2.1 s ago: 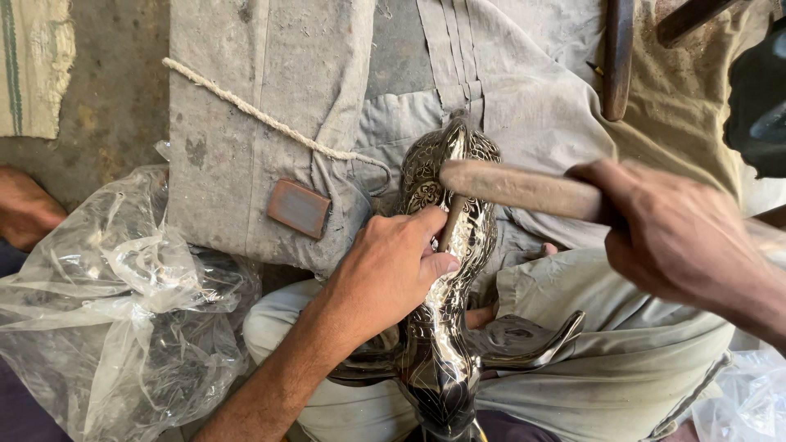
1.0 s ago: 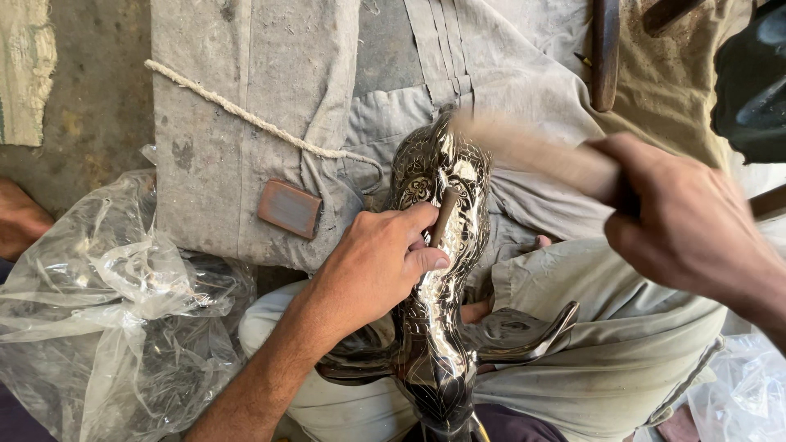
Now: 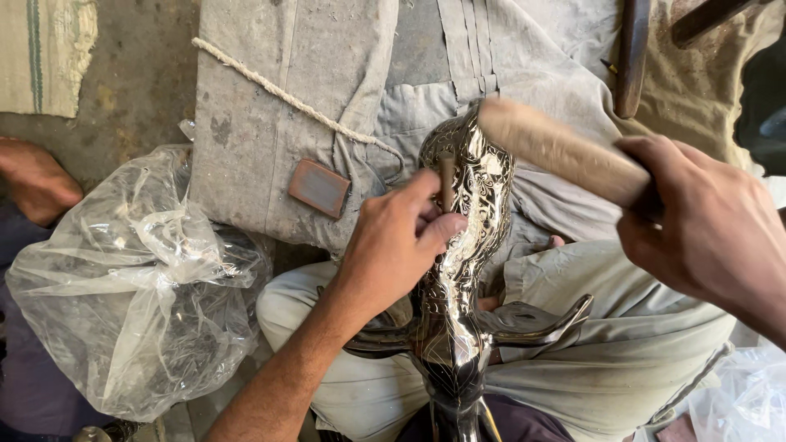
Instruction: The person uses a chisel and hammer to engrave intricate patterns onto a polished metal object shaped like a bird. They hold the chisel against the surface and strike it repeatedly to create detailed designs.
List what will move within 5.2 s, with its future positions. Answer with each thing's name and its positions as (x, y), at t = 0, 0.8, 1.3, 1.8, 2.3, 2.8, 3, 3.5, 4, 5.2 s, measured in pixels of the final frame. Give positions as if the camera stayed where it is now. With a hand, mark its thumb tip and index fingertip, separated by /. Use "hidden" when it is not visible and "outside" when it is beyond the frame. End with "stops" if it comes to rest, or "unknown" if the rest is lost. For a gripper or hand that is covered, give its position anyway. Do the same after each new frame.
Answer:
flat wooden mallet stick: (614, 174) (581, 155) (585, 170) (563, 127) (565, 122) (575, 166) (563, 133) (580, 164) (608, 158) (618, 137)
small engraving chisel: (447, 193) (455, 200) (449, 196) (453, 201) (454, 200) (454, 204) (454, 203) (457, 202) (455, 200) (422, 193)
left hand: (466, 224)/(451, 207) (469, 231)/(452, 213) (459, 227)/(443, 211) (463, 230)/(450, 212) (463, 232)/(453, 217) (462, 234)/(454, 219) (462, 234)/(453, 221) (463, 232)/(457, 216) (460, 231)/(453, 215) (442, 210)/(426, 210)
right hand: (633, 207)/(626, 149) (575, 172)/(567, 144) (575, 216)/(612, 182) (565, 188)/(574, 138) (560, 194)/(556, 155) (569, 203)/(567, 154) (561, 203)/(573, 156) (593, 185)/(585, 145) (598, 182)/(594, 134) (623, 136)/(623, 107)

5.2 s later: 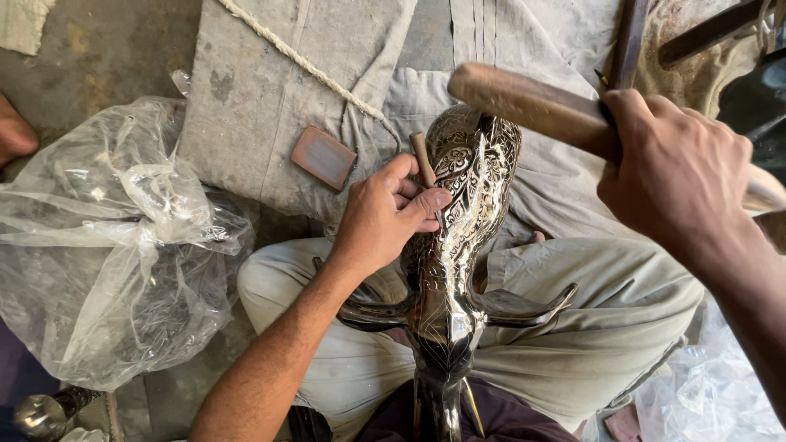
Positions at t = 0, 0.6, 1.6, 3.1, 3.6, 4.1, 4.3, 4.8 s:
flat wooden mallet stick: (614, 138) (573, 100) (607, 128) (610, 199) (594, 157) (584, 123) (599, 134) (597, 125)
small engraving chisel: (427, 172) (434, 174) (438, 173) (456, 188) (455, 171) (454, 176) (457, 178) (460, 182)
left hand: (446, 190)/(428, 190) (452, 197)/(436, 194) (454, 198)/(438, 190) (461, 206)/(462, 195) (463, 203)/(458, 179) (463, 205)/(457, 181) (465, 206)/(456, 191) (467, 208)/(458, 195)
right hand: (619, 137)/(621, 110) (577, 97)/(540, 79) (608, 125)/(601, 114) (607, 224)/(632, 183) (603, 197)/(628, 153) (608, 166)/(607, 126) (601, 155)/(599, 118) (604, 160)/(601, 121)

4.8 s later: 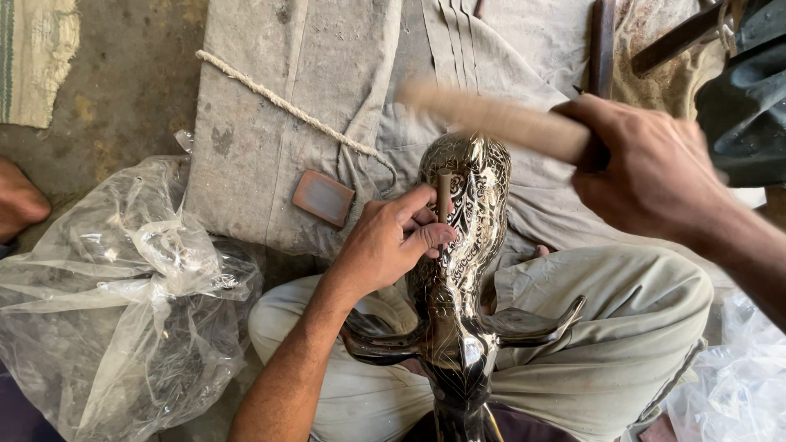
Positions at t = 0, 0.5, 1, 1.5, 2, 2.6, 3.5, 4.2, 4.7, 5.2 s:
flat wooden mallet stick: (565, 138) (557, 134) (559, 114) (565, 113) (574, 140) (551, 109) (594, 161) (581, 192) (596, 202) (595, 155)
small engraving chisel: (443, 206) (441, 207) (440, 205) (438, 204) (417, 192) (427, 198) (443, 200) (447, 227) (439, 210) (432, 193)
left hand: (453, 231)/(444, 219) (450, 231)/(445, 218) (448, 229)/(442, 216) (447, 226)/(442, 211) (437, 210)/(423, 204) (446, 220)/(433, 205) (453, 229)/(447, 213) (455, 247)/(457, 223) (445, 231)/(449, 215) (445, 222)/(439, 206)
right hand: (577, 170)/(569, 134) (574, 174)/(567, 137) (560, 165)/(557, 129) (586, 166)/(586, 127) (598, 151)/(593, 118) (575, 121)/(545, 106) (622, 178)/(613, 141) (611, 206)/(599, 156) (616, 206)/(616, 166) (615, 168)/(614, 131)

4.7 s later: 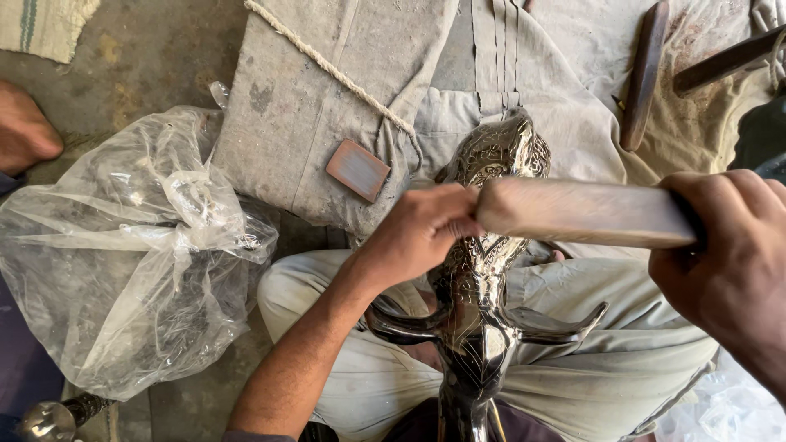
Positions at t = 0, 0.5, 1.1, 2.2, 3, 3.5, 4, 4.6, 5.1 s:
flat wooden mallet stick: (645, 217) (642, 173) (626, 150) (609, 137) (601, 146) (608, 121) (588, 121) (704, 210) (726, 290)
small engraving chisel: (484, 205) (478, 187) (482, 197) (478, 197) (467, 188) (460, 200) (453, 200) (376, 209) (378, 210)
left hand: (488, 226)/(494, 211) (488, 218)/(482, 201) (493, 220)/(477, 209) (488, 219)/(478, 208) (480, 206)/(473, 198) (474, 217)/(462, 216) (471, 217)/(456, 219) (401, 212)/(392, 208) (399, 215)/(387, 211)
right hand: (664, 224)/(673, 184) (661, 188)/(666, 152) (643, 175)/(640, 135) (636, 184)/(641, 152) (627, 148)/(627, 137) (627, 129)/(616, 118) (586, 121)/(560, 121) (664, 265)/(691, 246) (675, 308)/(685, 316)

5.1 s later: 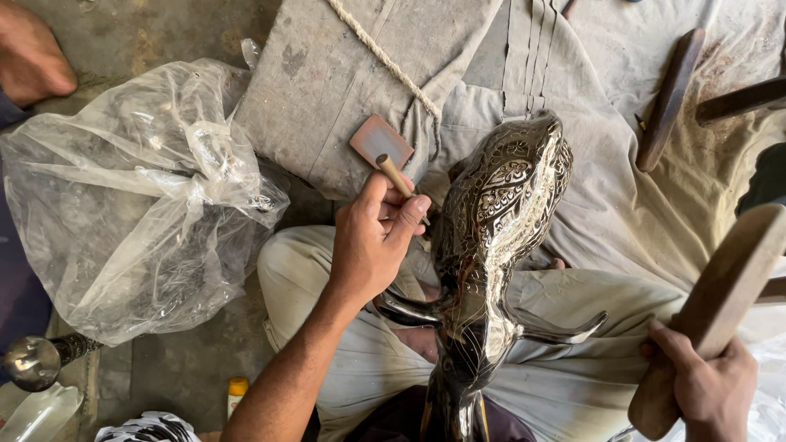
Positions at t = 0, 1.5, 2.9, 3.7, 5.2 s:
flat wooden mallet stick: (710, 319) (744, 219) (622, 128) (602, 82) (587, 76)
small engraving chisel: (403, 188) (480, 187) (464, 187) stops
left hand: (424, 196)/(411, 191) (494, 205)/(484, 190) (482, 198)/(466, 194) (486, 199)/(466, 198) (486, 200)/(464, 203)
right hand: (661, 329)/(667, 338) (682, 273)/(700, 277) (638, 156)/(621, 127) (606, 114)/(608, 64) (615, 92)/(580, 90)

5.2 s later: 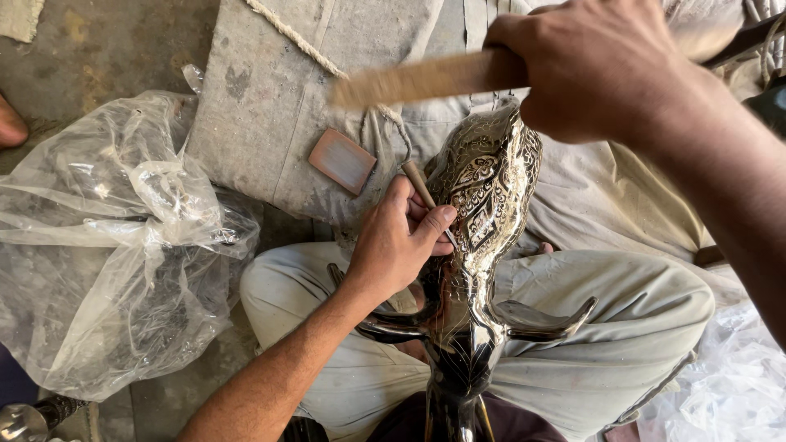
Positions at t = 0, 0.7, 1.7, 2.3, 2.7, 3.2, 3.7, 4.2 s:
flat wooden mallet stick: (528, 66) (585, 113) (565, 81) (595, 90) (565, 110) (573, 116) (615, 87) (558, 64)
small engraving chisel: (427, 200) (443, 195) (440, 199) (441, 204) (444, 205) (447, 204) (420, 188) (439, 191)
left hand: (449, 207)/(428, 212) (458, 215)/(445, 208) (462, 218)/(438, 216) (464, 221)/(443, 219) (465, 223)/(444, 222) (468, 227)/(450, 222) (438, 200)/(425, 186) (454, 211)/(446, 198)
right hand: (559, 78)/(524, 80) (590, 130)/(581, 98) (609, 99)/(576, 93) (613, 94)/(573, 76) (607, 116)/(571, 106) (597, 127)/(574, 111) (606, 136)/(622, 76) (580, 129)/(578, 85)

